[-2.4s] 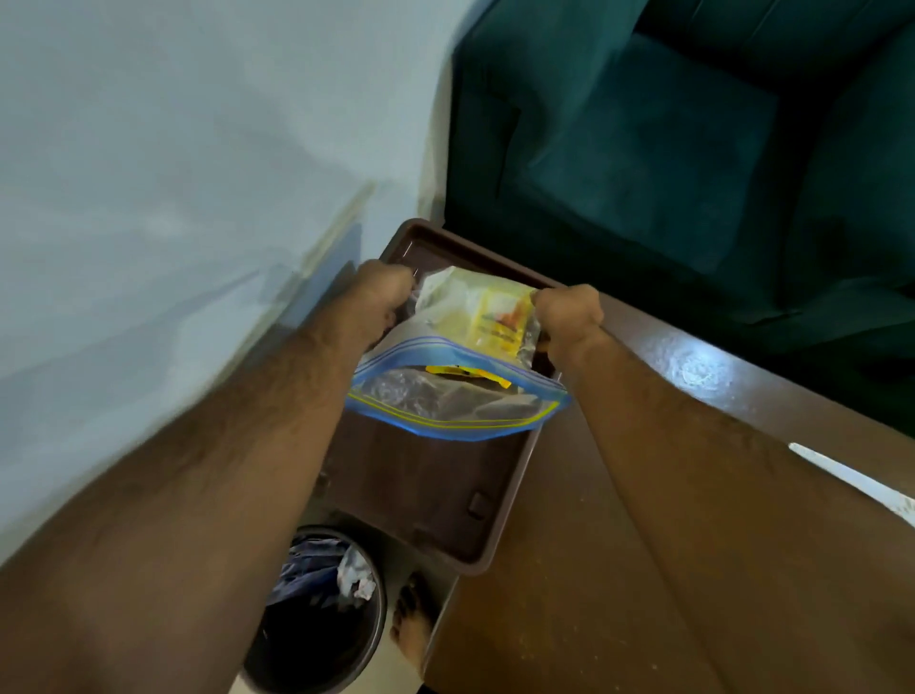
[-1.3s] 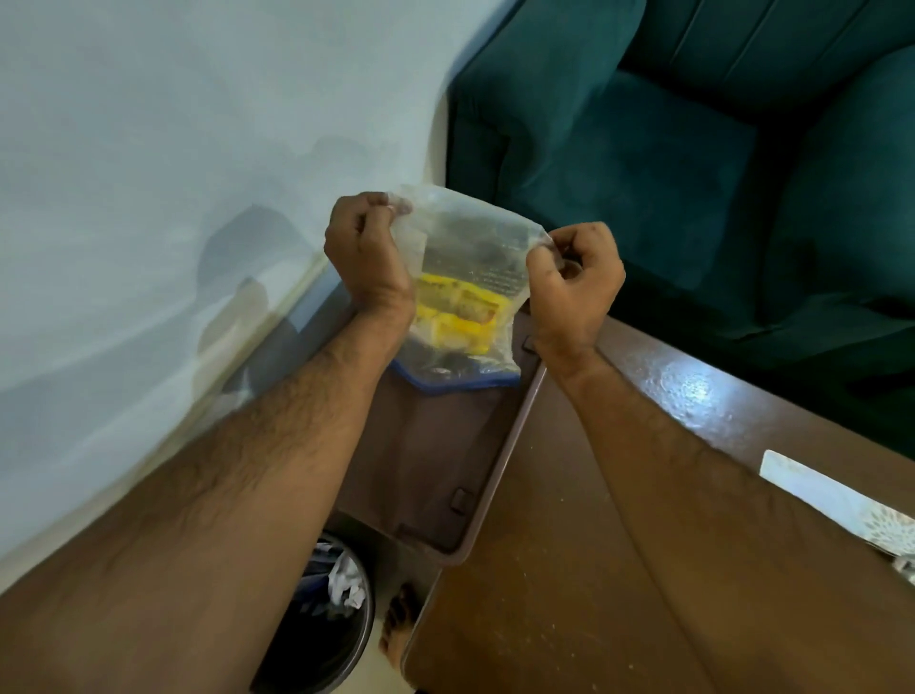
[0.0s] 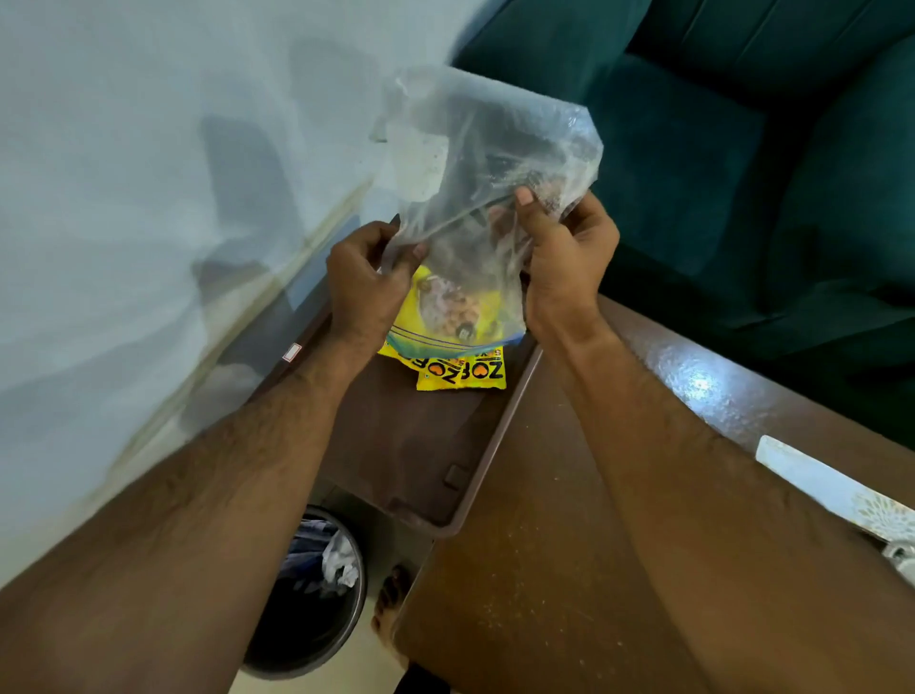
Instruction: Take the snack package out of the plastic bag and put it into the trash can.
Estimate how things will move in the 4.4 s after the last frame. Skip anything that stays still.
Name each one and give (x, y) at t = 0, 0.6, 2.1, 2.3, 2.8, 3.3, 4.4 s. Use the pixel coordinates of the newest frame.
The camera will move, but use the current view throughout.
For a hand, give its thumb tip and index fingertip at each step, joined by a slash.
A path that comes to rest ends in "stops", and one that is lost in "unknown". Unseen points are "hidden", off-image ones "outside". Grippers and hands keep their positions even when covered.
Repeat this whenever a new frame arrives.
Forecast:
clear plastic zip bag with blue seal: (479, 208) (489, 222) (467, 280) (461, 279) (366, 307) (190, 396) (276, 548)
yellow Zoff soya chunks packet: (449, 312) (433, 375) stops
left hand: (424, 248)/(413, 252) (414, 223)/(404, 229) (425, 277)/(409, 259) (458, 279)/(434, 265) (330, 276)/(343, 291) (143, 385)/(117, 364) (288, 560)/(279, 541)
right hand: (515, 205)/(523, 201) (496, 271)/(503, 255) (453, 293)/(548, 212) (459, 292)/(510, 221) (373, 345)/(379, 273) (226, 400)/(195, 356) (286, 571)/(279, 540)

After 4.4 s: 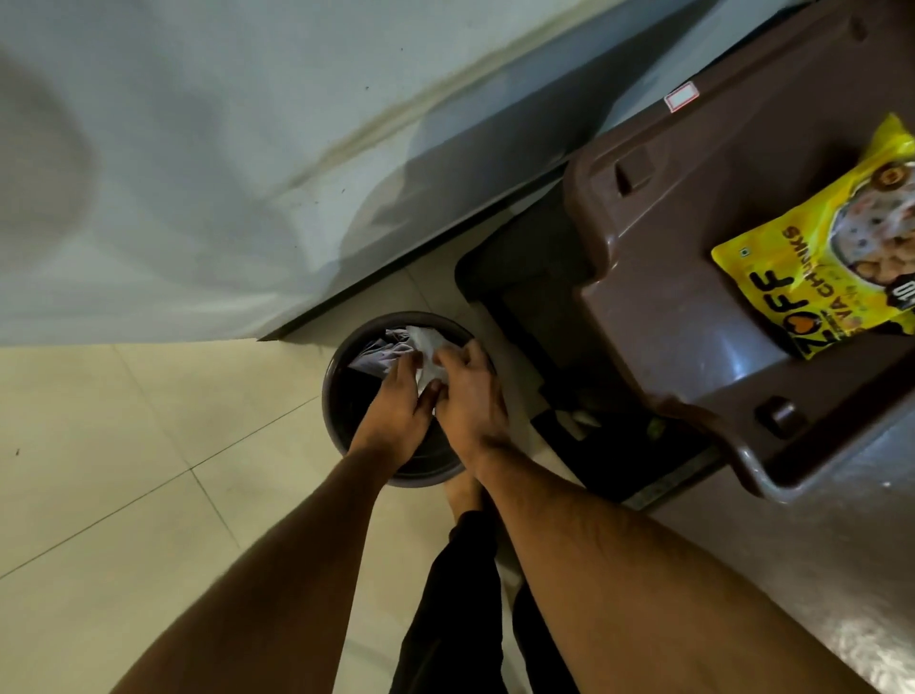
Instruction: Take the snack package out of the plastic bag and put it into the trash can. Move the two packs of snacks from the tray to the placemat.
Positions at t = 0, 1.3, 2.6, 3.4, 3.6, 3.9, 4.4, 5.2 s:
yellow Zoff soya chunks packet: (844, 250) (844, 250) (867, 255) (885, 207) outside outside outside outside
left hand: (440, 380)/(432, 352) (470, 334)/(443, 265) outside/(853, 122) outside/(894, 133) outside outside outside outside
right hand: (433, 389)/(435, 352) (464, 351)/(468, 317) outside outside outside outside outside outside

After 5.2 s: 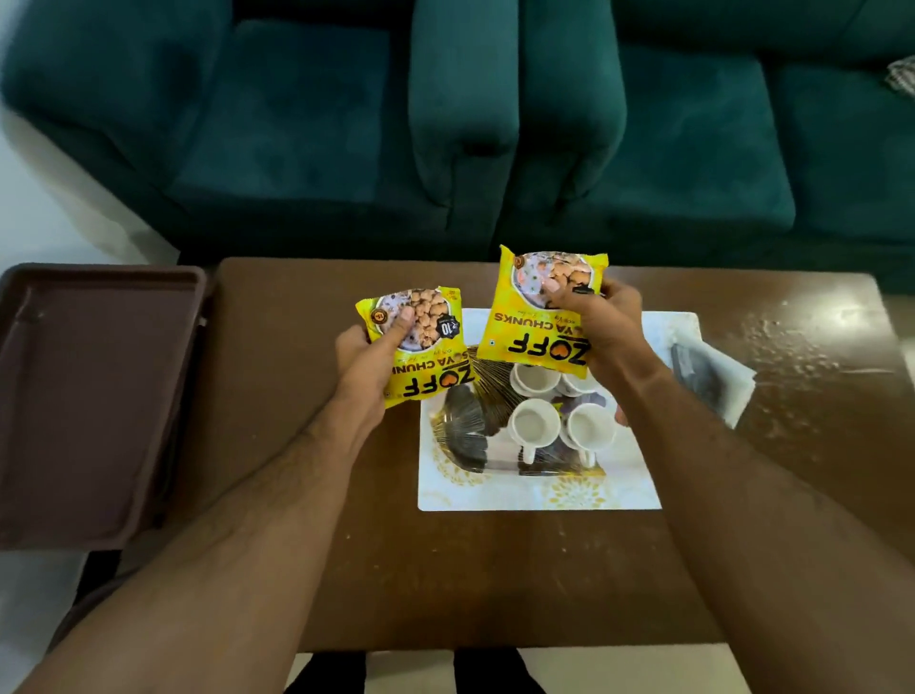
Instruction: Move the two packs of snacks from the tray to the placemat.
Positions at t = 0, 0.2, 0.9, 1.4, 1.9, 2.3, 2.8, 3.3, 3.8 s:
yellow Zoff soya chunks packet: (417, 341) (444, 354) (469, 396) stops
yellow Zoff soya chunks packet: (543, 308) (614, 324) (656, 381) (634, 395) stops
left hand: (413, 316)/(410, 324) (442, 329)/(433, 332) (471, 372)/(457, 369) (462, 358)/(451, 381) (470, 381)/(428, 357) (498, 401)/(478, 361) (504, 403)/(481, 361) stops
right hand: (544, 294)/(554, 284) (615, 308)/(627, 298) (651, 369)/(662, 352) (643, 367)/(651, 364) (646, 386)/(663, 360) (622, 401)/(641, 368) (618, 405)/(637, 368) (615, 401)/(636, 366) (613, 405)/(625, 365)

